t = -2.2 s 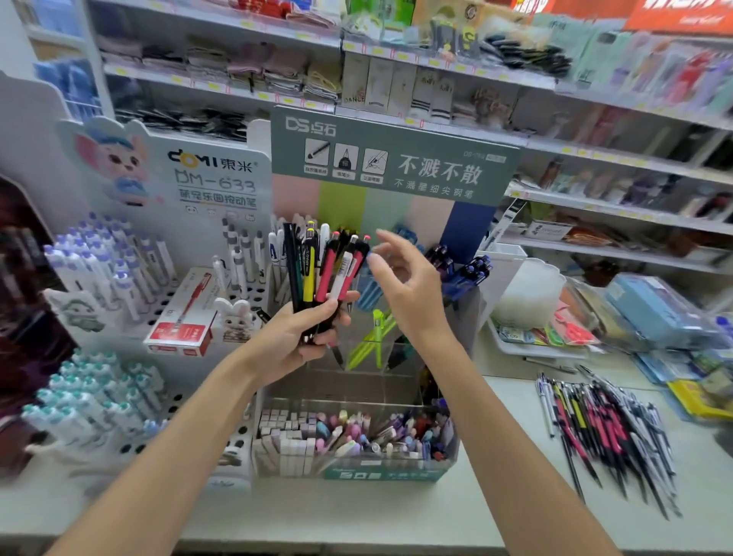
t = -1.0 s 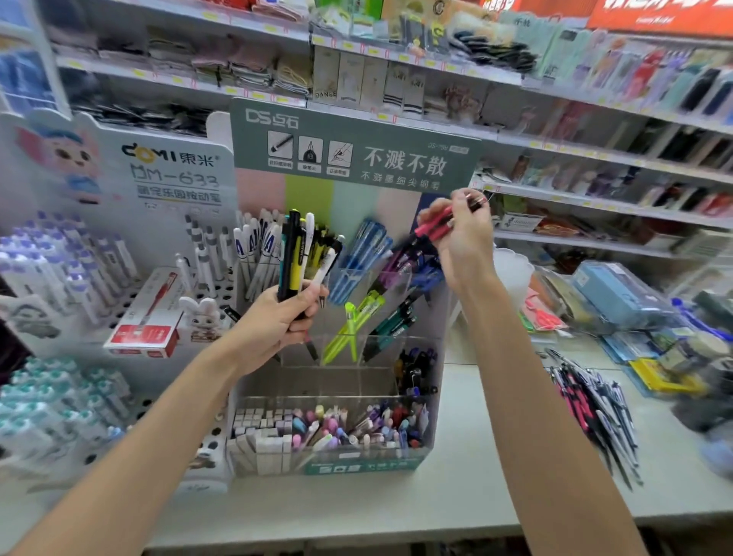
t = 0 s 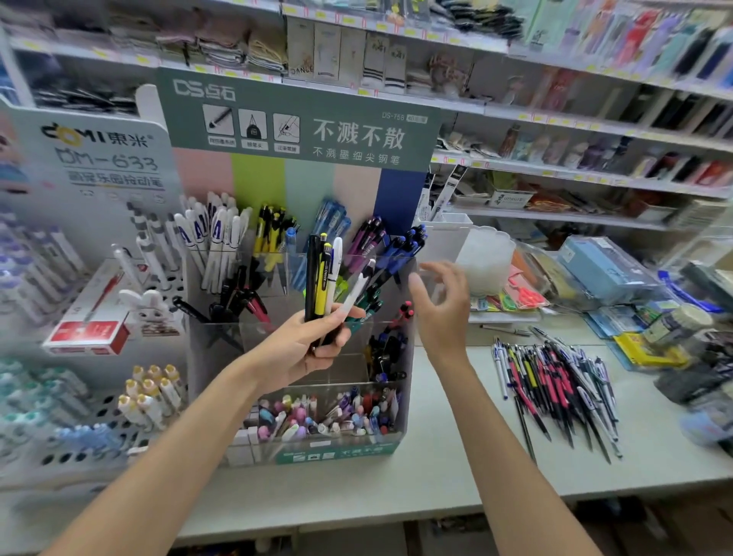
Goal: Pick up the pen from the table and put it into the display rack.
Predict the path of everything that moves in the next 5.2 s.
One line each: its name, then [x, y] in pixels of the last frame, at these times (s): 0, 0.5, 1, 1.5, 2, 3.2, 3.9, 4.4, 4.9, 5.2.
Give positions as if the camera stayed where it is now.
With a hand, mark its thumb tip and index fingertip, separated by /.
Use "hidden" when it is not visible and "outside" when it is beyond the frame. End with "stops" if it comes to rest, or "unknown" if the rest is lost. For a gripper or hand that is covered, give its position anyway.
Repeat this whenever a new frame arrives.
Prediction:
bunch of assorted pens: [324, 287] [310, 280] [158, 248] [127, 236] [216, 239] [215, 226] [150, 272] [118, 320] [211, 291] hidden
white pen with blue clip: [334, 269] [329, 261] [265, 174] [210, 234] hidden hidden hidden hidden hidden hidden
yellow and black pens: [323, 281] [314, 268] [171, 234] [152, 225] [281, 184] [269, 237] stops
white pen with black grip: [353, 296] [330, 298] [196, 256] [160, 229] [242, 241] [254, 215] [216, 315] [207, 383] stops
teal and black pen: hidden [300, 266] [131, 239] [92, 230] [205, 225] [208, 220] [142, 270] [107, 320] [201, 292] [309, 270]
slim black pen: [310, 277] [299, 269] [132, 237] [89, 229] [204, 222] [207, 217] [144, 269] [114, 316] [203, 286] [265, 266]
left hand: [346, 314]/[365, 318] [326, 293]/[341, 307] [174, 261]/[205, 269] [158, 261]/[177, 259] [232, 259]/[261, 266] [236, 243]/[263, 253] [161, 293]/[188, 294] [129, 342]/[156, 342] [208, 310]/[231, 330] [267, 287]/[284, 309]
right hand: [411, 277]/[414, 267] [328, 260]/[333, 234] [289, 151]/[311, 129] [209, 190]/[210, 173] [296, 160]/[301, 137] [268, 194]/[278, 160] [237, 288]/[252, 263] [212, 368]/[216, 343] [231, 276]/[243, 238] [332, 249]/[352, 214]

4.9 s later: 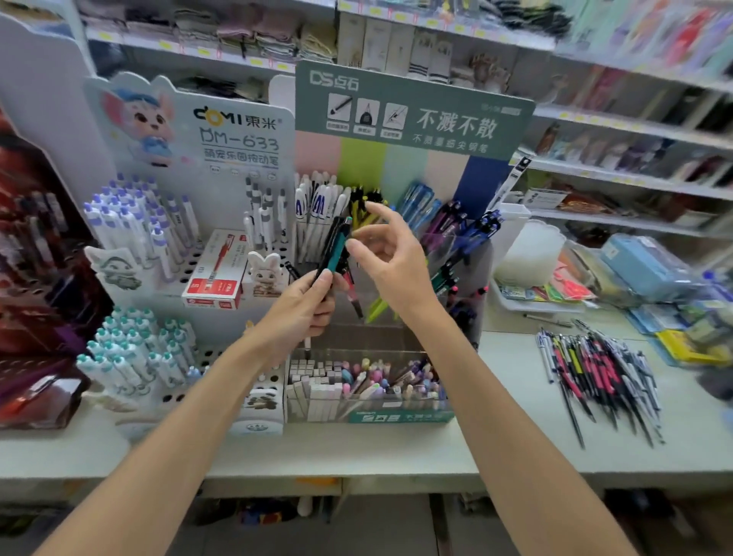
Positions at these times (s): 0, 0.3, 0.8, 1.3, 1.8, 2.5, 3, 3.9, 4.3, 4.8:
pink and black pens: [470, 299] [470, 299] [470, 299] [470, 299] [470, 299] [451, 293] [458, 246] [357, 277] [357, 277] hidden
teal and black pen: [337, 252] [430, 238] [435, 287] [445, 290] [445, 290] [445, 290] [445, 290] hidden hidden hidden
slim black pen: [326, 250] [373, 237] [385, 254] [374, 218] [316, 267] hidden hidden hidden hidden hidden
left hand: [330, 270]/[346, 290] [373, 255]/[386, 275] [385, 273]/[391, 270] [330, 250]/[334, 250] [285, 243]/[289, 250] [335, 247]/[337, 252] [322, 255]/[324, 260] [316, 279]/[319, 282] [501, 347]/[499, 349] [570, 403]/[567, 402]
right hand: [354, 242]/[362, 210] [438, 223]/[457, 193] [437, 272]/[435, 261] [383, 197]/[397, 163] [331, 251]/[327, 248] [451, 296]/[452, 273] [476, 230]/[478, 225] [412, 248]/[402, 236] [571, 369]/[566, 361] [679, 415]/[663, 403]

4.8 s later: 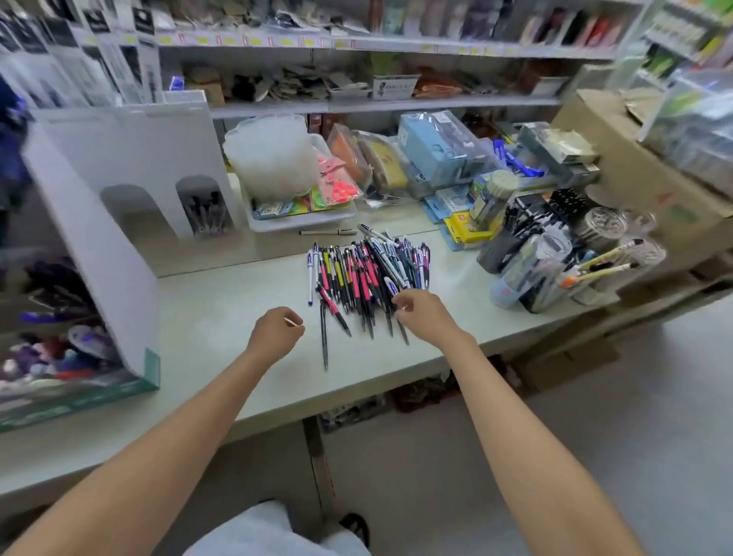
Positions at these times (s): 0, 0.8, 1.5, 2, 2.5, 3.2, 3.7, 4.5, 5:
bunch of pink, yellow, white and black pens: [324, 281] [324, 283] [331, 282] [329, 280] [300, 272] [312, 254] [265, 213] [87, 184] outside
pink and black pens: hidden hidden hidden hidden hidden hidden [274, 192] [96, 149] outside
yellow and black pens: hidden hidden hidden hidden hidden hidden hidden [93, 167] outside
white pens with blue clips: hidden hidden hidden hidden hidden hidden [243, 192] [40, 145] outside
left hand: [299, 328]/[300, 327] [336, 314]/[328, 312] [351, 274]/[315, 280] [337, 278]/[322, 279] [312, 266]/[302, 271] [328, 224]/[330, 230] [291, 204]/[275, 207] [124, 210]/[124, 210] outside
right hand: [399, 312]/[394, 302] [388, 258]/[378, 257] [375, 258]/[376, 241] [374, 262]/[375, 246] [373, 259]/[375, 246] [290, 200]/[285, 201] [312, 214]/[286, 222] [80, 165]/[76, 100] outside

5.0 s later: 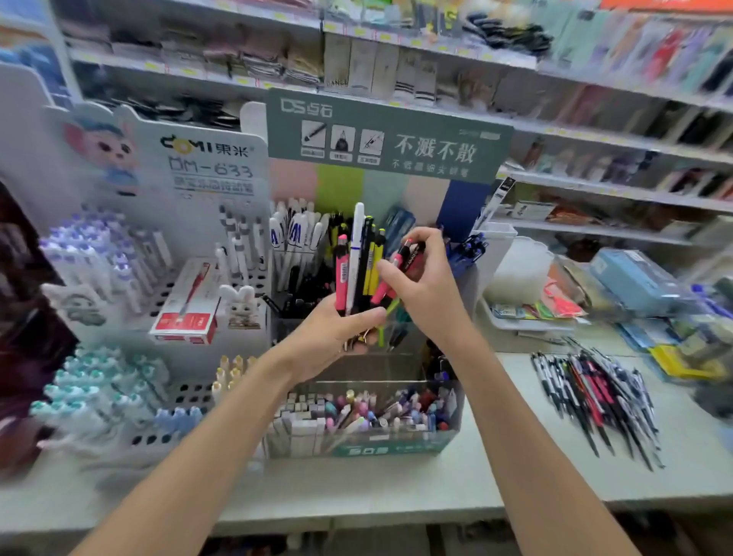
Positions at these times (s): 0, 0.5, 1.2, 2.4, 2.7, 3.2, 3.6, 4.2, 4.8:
bunch of pink, yellow, white and black pens: [361, 273] [304, 264] [296, 250] [251, 281] [258, 273] [296, 246] [300, 238] [230, 255] [301, 281]
pink and black pens: [392, 273] [384, 258] [325, 266] [334, 303] [330, 311] stops
black pen: hidden hidden hidden [284, 275] [299, 261] [375, 248] [414, 239] [299, 286] hidden
yellow and black pens: [372, 269] [317, 262] [308, 243] [257, 279] [267, 269] [310, 245] [312, 238] [244, 252] [318, 296]
white pens with blue clips: [355, 252] [298, 249] [289, 225] [241, 261] [247, 252] [293, 225] [295, 217] [224, 229] [308, 253]
pink and black pen: hidden hidden hidden [228, 294] [237, 286] [281, 253] [282, 252] [209, 267] [286, 282]
left hand: [387, 314]/[386, 314] [330, 303]/[326, 306] [329, 296]/[325, 280] [273, 321]/[274, 320] [284, 317]/[283, 320] [315, 279]/[322, 279] [320, 270]/[333, 269] [254, 292]/[269, 284] [315, 299]/[327, 321]
right hand: [381, 263]/[400, 241] [345, 232]/[361, 236] [339, 227]/[336, 247] [322, 302]/[336, 287] [326, 260]/[339, 236] [385, 232]/[406, 201] [428, 220]/[441, 192] [306, 263]/[304, 257] [297, 248]/[305, 219]

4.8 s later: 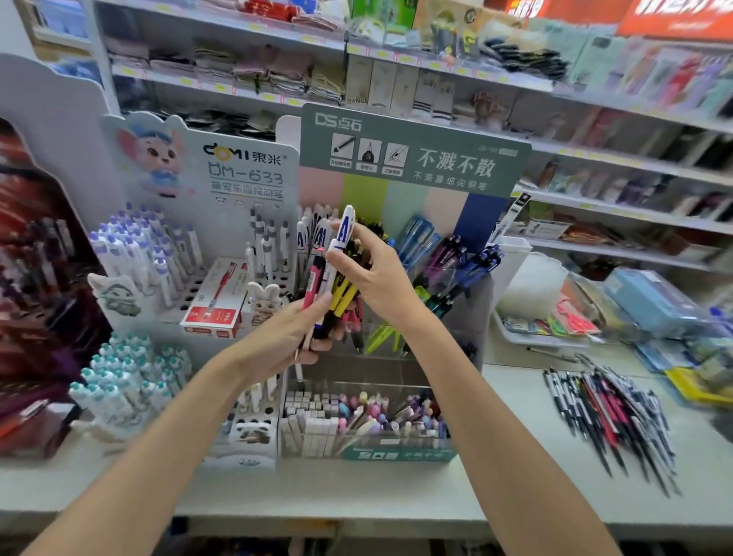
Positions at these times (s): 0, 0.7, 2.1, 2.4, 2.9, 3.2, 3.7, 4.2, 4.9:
bunch of pink, yellow, white and black pens: [326, 281] [303, 250] [312, 256] [308, 266] [329, 266] [287, 269] [220, 242] [234, 240] [269, 250]
yellow and black pens: [341, 296] [406, 218] [362, 249] stops
white pens with blue clips: [334, 254] [309, 243] [323, 241] [322, 259] [352, 252] [367, 224] [362, 194] [324, 229] [321, 245]
slim black pen: hidden [304, 235] [317, 238] [313, 254] [343, 260] [338, 251] [264, 221] [283, 214] [319, 220]
pink and black pen: [313, 281] [289, 247] [293, 254] [288, 268] [305, 274] [279, 263] [200, 226] [218, 230] [261, 244]
left hand: [339, 297]/[349, 320] [311, 260]/[329, 266] [321, 273]/[342, 275] [312, 284]/[333, 292] [327, 292]/[337, 312] [299, 281]/[317, 290] [235, 239]/[252, 227] [252, 250]/[264, 235] [284, 259]/[295, 245]
right hand: [325, 250]/[332, 224] [420, 189]/[434, 174] [350, 216]/[357, 179] [318, 246]/[328, 222] [352, 222]/[353, 230] [393, 189]/[390, 203] [382, 158]/[389, 169] [324, 190]/[331, 202] [331, 204]/[343, 173]

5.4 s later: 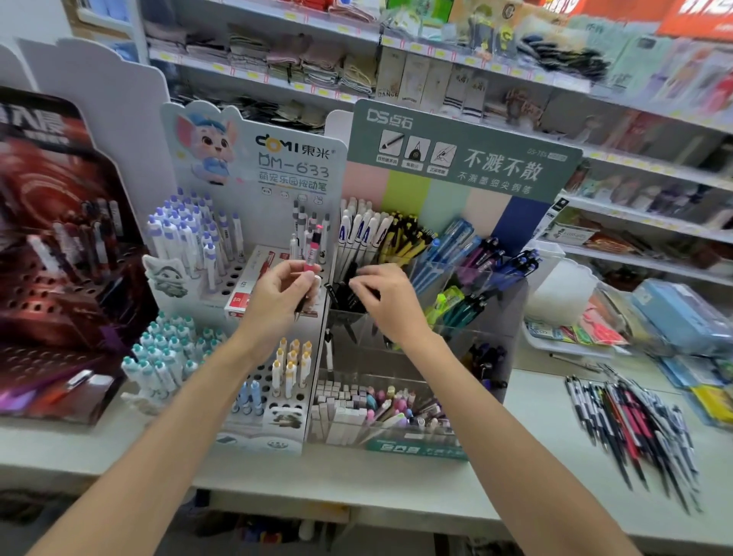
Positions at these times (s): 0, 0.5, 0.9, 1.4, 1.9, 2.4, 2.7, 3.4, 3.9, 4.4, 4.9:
pink and black pen: [310, 264] [445, 262] [390, 310] [408, 313] hidden hidden hidden hidden hidden hidden hidden
bunch of black, yellow, teal and white pens: [584, 407] [584, 407] [584, 407] [584, 407] [584, 407] [584, 407] [584, 407] [596, 414] [575, 382] [575, 363] [608, 352]
left hand: [310, 275]/[319, 272] [345, 303]/[344, 289] [342, 324]/[342, 313] [502, 386]/[503, 380] [609, 437]/[600, 427] [624, 419]/[569, 393] [618, 413]/[571, 399] [612, 414]/[600, 412] [591, 385]/[584, 381] [603, 358]/[583, 360] [653, 359]/[646, 354]
right hand: [355, 283]/[353, 275] [458, 247]/[465, 232] [391, 309]/[397, 277] [622, 442]/[614, 433] [713, 490]/[699, 471] [673, 428]/[672, 414] [653, 416]/[641, 397] [647, 419]/[637, 400] [665, 396]/[655, 374] [630, 373]/[615, 360] [633, 361]/[603, 361]

